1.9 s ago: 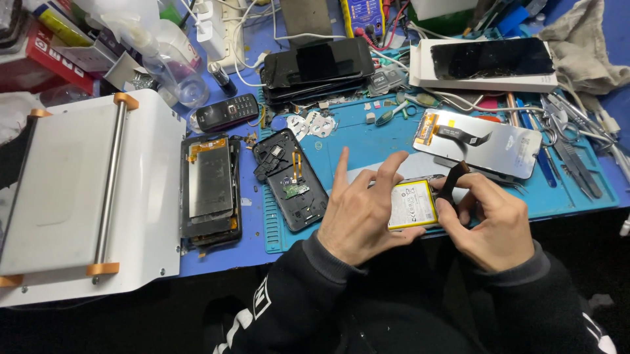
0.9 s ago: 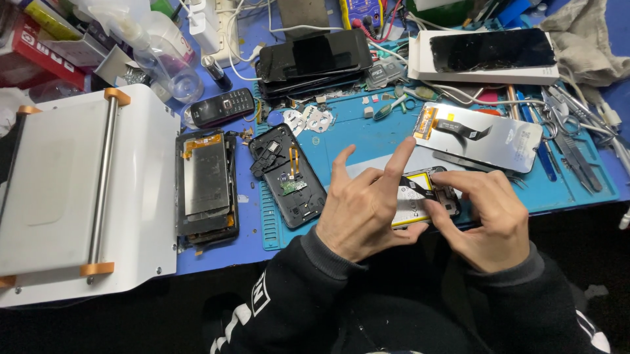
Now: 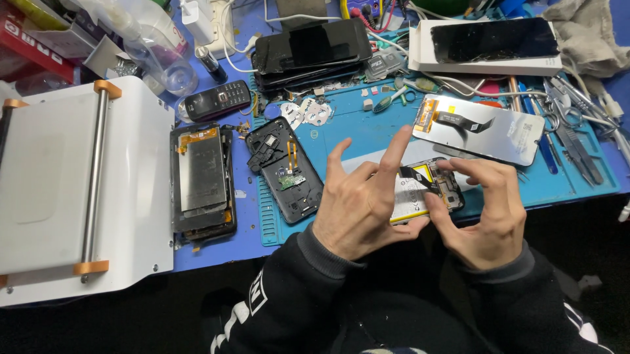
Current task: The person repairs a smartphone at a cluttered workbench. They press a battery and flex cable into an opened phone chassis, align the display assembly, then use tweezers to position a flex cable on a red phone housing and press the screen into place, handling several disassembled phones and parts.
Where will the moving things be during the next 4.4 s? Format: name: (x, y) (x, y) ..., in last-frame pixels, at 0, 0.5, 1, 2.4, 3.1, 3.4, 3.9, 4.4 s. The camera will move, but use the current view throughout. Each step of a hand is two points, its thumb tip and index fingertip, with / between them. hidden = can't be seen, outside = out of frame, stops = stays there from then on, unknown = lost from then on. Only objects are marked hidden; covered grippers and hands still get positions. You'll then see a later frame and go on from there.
opened phone chassis with yellow-edged battery: (409, 193) (409, 190) (408, 184) (396, 163) (315, 160) (299, 163) (294, 167) (292, 170)
left hand: (425, 218)/(405, 139) (425, 220)/(391, 129) (426, 217)/(391, 143) (337, 244)/(338, 225) (276, 229)/(280, 215) (278, 231)/(256, 237) (320, 221)/(303, 194) (355, 233)/(352, 205)
right hand: (431, 193)/(456, 159) (456, 211)/(478, 139) (453, 199)/(456, 152) (433, 187)/(424, 141) (333, 158)/(332, 125) (313, 158)/(314, 120) (310, 178)/(306, 114) (516, 95)/(510, 91)

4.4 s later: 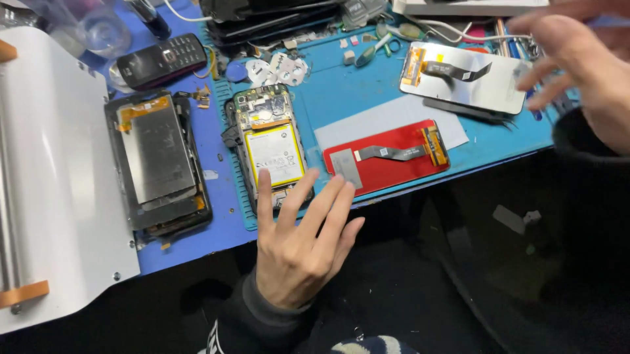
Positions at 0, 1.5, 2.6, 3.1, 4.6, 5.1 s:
red-backed display assembly: (387, 159) (420, 163) (376, 183) (390, 188) (390, 173) (393, 175)
left hand: (352, 217)/(349, 187) (353, 190)/(384, 162) (382, 207)/(395, 179) (385, 195)/(398, 164) (390, 184)/(396, 166) (392, 186)/(399, 166)
right hand: (532, 49)/(522, 44) (460, 173)/(461, 112) (400, 131)/(394, 107) (507, 150)/(504, 129) unknown

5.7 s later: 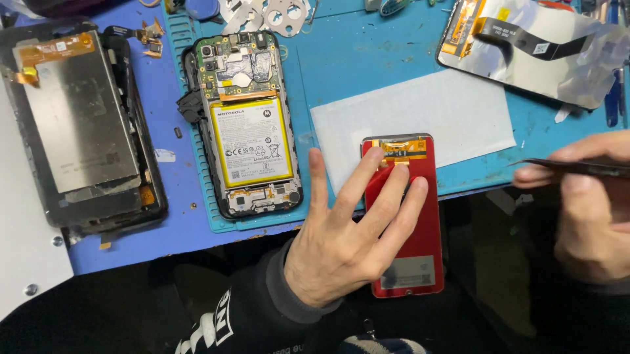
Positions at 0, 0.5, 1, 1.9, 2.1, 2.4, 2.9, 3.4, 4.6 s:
red-backed display assembly: (404, 215) (395, 208) (385, 192) (385, 193) stops
black curved tweezers: (586, 169) (527, 167) (501, 180) (495, 174) (500, 180) (501, 181) (502, 181) (503, 188) (499, 183)
left hand: (397, 214)/(421, 181) (392, 210)/(408, 178) (395, 186)/(404, 157) (396, 187)/(404, 159) (396, 186)/(403, 159) (397, 189)/(405, 160) (394, 191)/(402, 165) (394, 189)/(402, 163) (392, 192)/(400, 168)
right hand: (579, 180)/(568, 167) (469, 153)/(488, 138) (458, 170)/(469, 161) (450, 169)/(466, 159) (449, 172)/(461, 165) (450, 174)/(459, 166) (453, 169)/(459, 169) (449, 180)/(448, 177) (449, 174)/(454, 172)

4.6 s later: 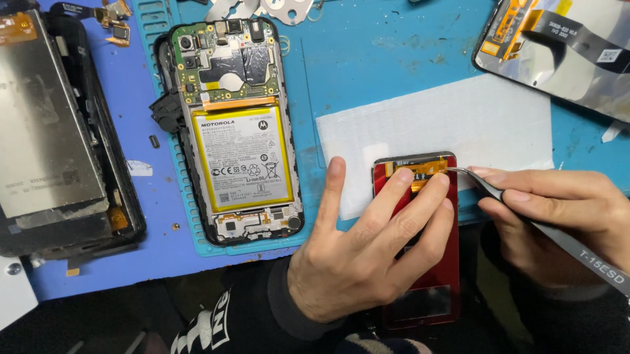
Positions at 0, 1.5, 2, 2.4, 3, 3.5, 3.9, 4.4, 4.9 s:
black curved tweezers: (559, 236) (580, 175) (567, 208) (564, 218) (568, 219) (549, 247) (566, 227) (557, 244) (545, 261)
right hand: (487, 197)/(495, 197) (551, 167)/(580, 157) (481, 180)/(529, 173) (475, 181)/(516, 178) (476, 181)/(515, 175) (490, 208)/(498, 183) (488, 186)/(520, 178) (491, 196)/(498, 179) (479, 215)/(493, 195)

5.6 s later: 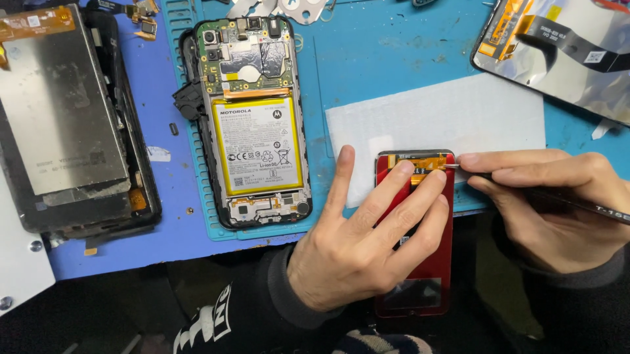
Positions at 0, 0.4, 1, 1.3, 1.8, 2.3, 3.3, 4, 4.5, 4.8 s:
red-backed display assembly: (414, 233) (415, 232) (416, 233) (416, 232) (416, 232) (416, 233) (416, 232) (415, 232) (420, 241) (433, 249)
black curved tweezers: (553, 194) (553, 226) (559, 186) (559, 186) (556, 204) (560, 184) (559, 193) (560, 186) (589, 188) outside
left hand: (420, 228)/(435, 204) (421, 227)/(435, 203) (422, 228)/(436, 204) (423, 228)/(436, 203) (422, 230)/(436, 204) (422, 229)/(437, 203) (422, 228)/(436, 204) (424, 228)/(437, 204) (430, 238)/(448, 216) (421, 265)/(440, 265)
right hand: (474, 177)/(515, 167) (484, 182)/(511, 177) (490, 173)/(523, 161) (481, 173)/(513, 163) (475, 174)/(508, 174) (491, 172)/(523, 159) (482, 158)/(510, 161) (494, 154)/(525, 161) (521, 154)/(559, 159) (551, 160)/(590, 170)

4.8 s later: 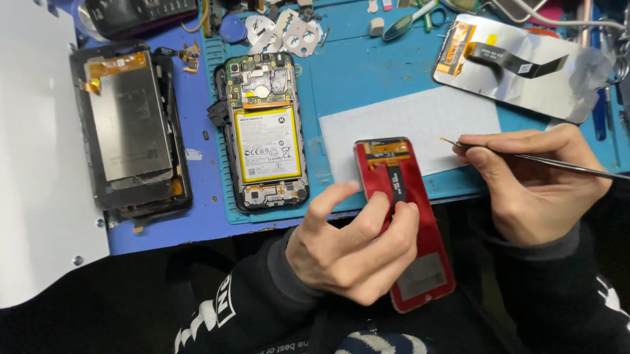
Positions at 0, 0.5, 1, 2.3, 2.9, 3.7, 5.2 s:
red-backed display assembly: (406, 223) (381, 185) (378, 185) (371, 197) (371, 197) (371, 197) (392, 193)
black curved tweezers: (539, 159) (551, 173) (537, 214) (497, 124) (456, 144) stops
left hand: (386, 223)/(401, 221) (368, 205)/(386, 174) (379, 232)/(388, 197) (249, 252)/(254, 244) (206, 236)/(203, 235) (149, 258)/(139, 261) (287, 296)/(296, 286)
right hand: (477, 137)/(504, 139) (476, 147)/(497, 153) (459, 195)/(480, 194) (505, 149)/(509, 140) (495, 182)/(504, 178) (400, 242)/(394, 229) (443, 238)/(439, 222)

